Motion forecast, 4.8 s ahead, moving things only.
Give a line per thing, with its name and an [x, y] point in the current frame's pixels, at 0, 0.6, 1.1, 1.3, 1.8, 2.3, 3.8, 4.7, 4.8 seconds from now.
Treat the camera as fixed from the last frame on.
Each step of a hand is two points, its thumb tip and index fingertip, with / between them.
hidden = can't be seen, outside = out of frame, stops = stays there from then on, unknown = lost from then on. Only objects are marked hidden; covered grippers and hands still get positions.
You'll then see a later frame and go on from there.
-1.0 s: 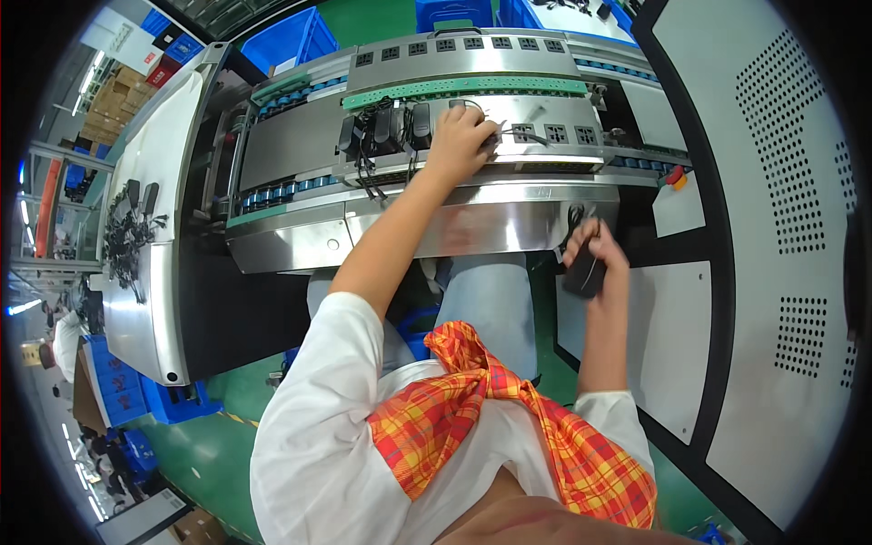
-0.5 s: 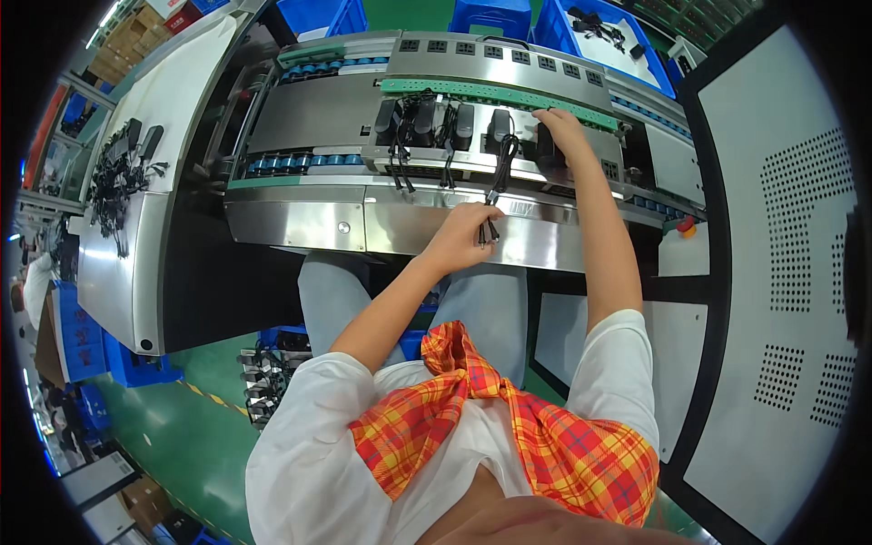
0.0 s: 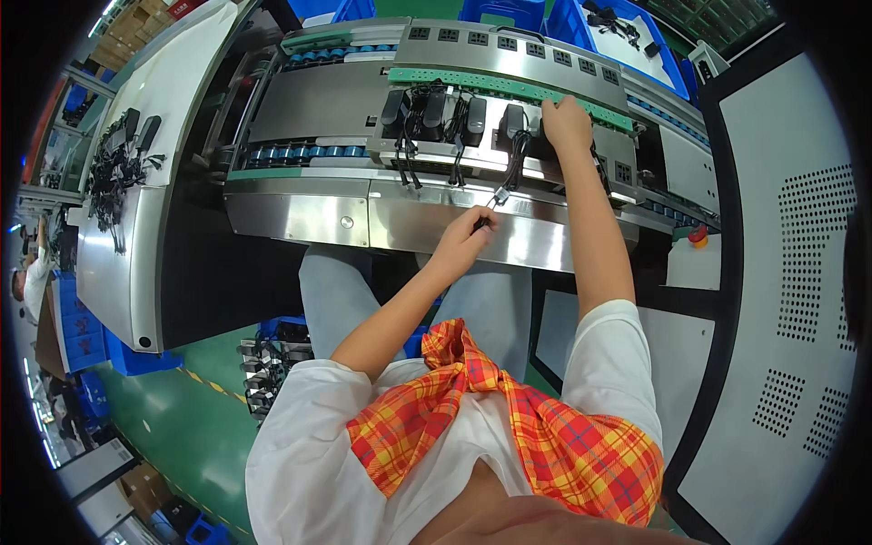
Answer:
black power adapter with bundled cord: [129, 124] [129, 124] [129, 124] [129, 124] [129, 124] [129, 124] [328, 215] [630, 144] [619, 147]
black power adapter with bundled cord: [149, 132] [149, 132] [149, 132] [149, 132] [149, 132] [158, 123] [292, 281] [430, 265] [434, 268]
left hand: [489, 229]/[498, 223] [455, 205]/[460, 193] [488, 211]/[491, 201] [454, 185]/[454, 174] [284, 210]/[281, 182] [154, 125]/[147, 127] [275, 281]/[302, 247] [433, 260]/[443, 254] [423, 253]/[445, 259]
right hand: [543, 100]/[557, 107] [605, 161]/[625, 156] [547, 129]/[549, 129] [539, 163]/[540, 165] [513, 154]/[537, 131] [529, 150]/[550, 134] [396, 325]/[431, 235] [630, 133]/[625, 116] [617, 137]/[619, 128]

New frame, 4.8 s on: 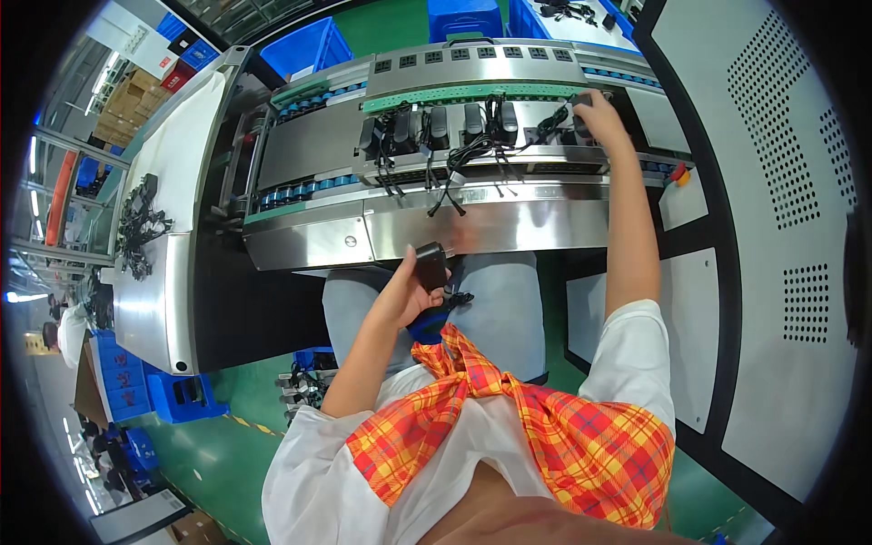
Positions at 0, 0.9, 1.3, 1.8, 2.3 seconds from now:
black power adapter with bundled cord: [583, 117] [557, 131] [547, 130] [569, 125] [569, 128]
black power adapter with bundled cord: [431, 267] [438, 201] [504, 112] [526, 132] [523, 140]
left hand: [417, 255]/[439, 257] [414, 178]/[437, 162] [510, 91]/[510, 79] [541, 113]/[543, 102] [537, 112]/[532, 103]
right hand: [576, 107]/[579, 100] [559, 118]/[562, 103] [551, 121]/[544, 109] [592, 98]/[578, 97] [585, 100]/[574, 96]

